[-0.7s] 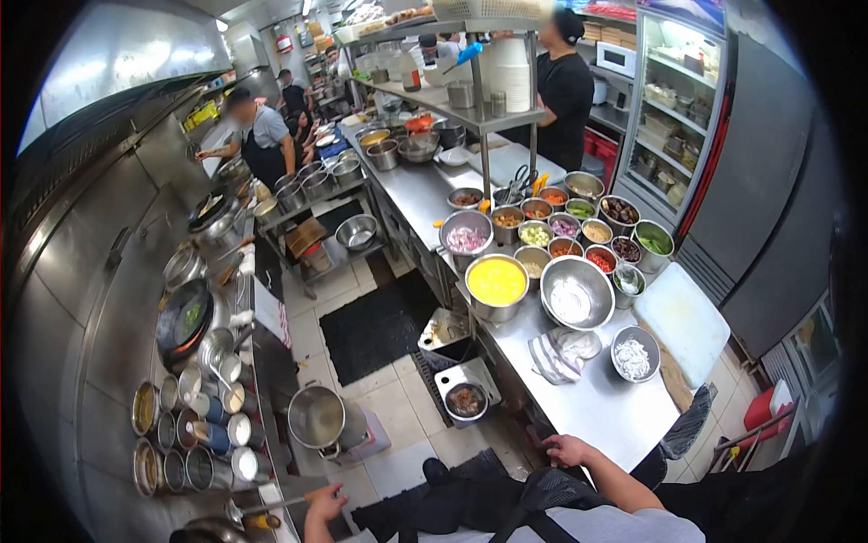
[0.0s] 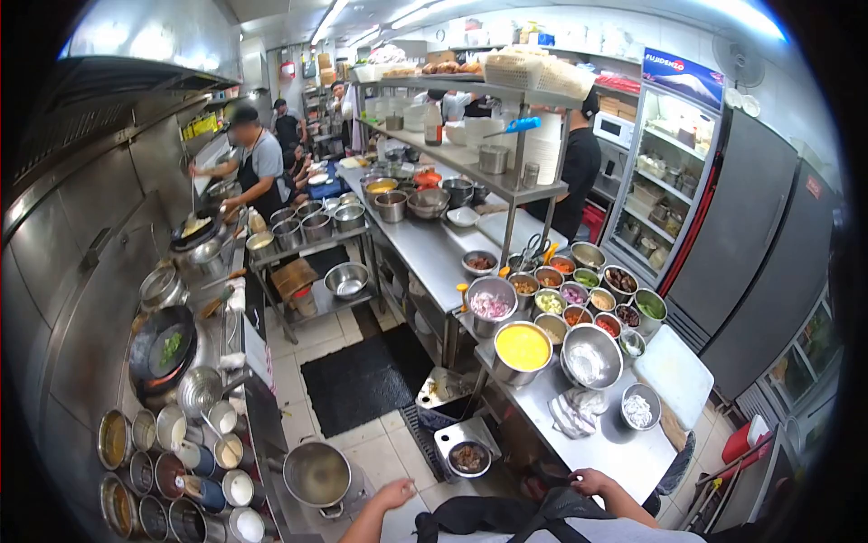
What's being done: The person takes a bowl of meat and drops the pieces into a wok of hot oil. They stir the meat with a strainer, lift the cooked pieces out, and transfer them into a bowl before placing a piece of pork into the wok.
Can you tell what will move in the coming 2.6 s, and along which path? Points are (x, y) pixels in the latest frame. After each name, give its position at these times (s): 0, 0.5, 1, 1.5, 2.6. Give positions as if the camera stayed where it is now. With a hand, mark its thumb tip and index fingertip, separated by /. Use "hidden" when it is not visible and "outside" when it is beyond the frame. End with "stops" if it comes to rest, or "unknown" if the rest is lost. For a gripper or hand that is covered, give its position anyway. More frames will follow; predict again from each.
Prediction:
small steel bowl of floured meat: (640, 406) (640, 406) (640, 406) (624, 421) hidden
left hand: (416, 489)/(412, 479) (441, 470)/(441, 460) (455, 504)/(455, 495) (440, 535)/(430, 519) unknown
right hand: (574, 482)/(570, 475) (585, 498)/(580, 500) (651, 452)/(644, 457) (631, 436)/(634, 438) unknown

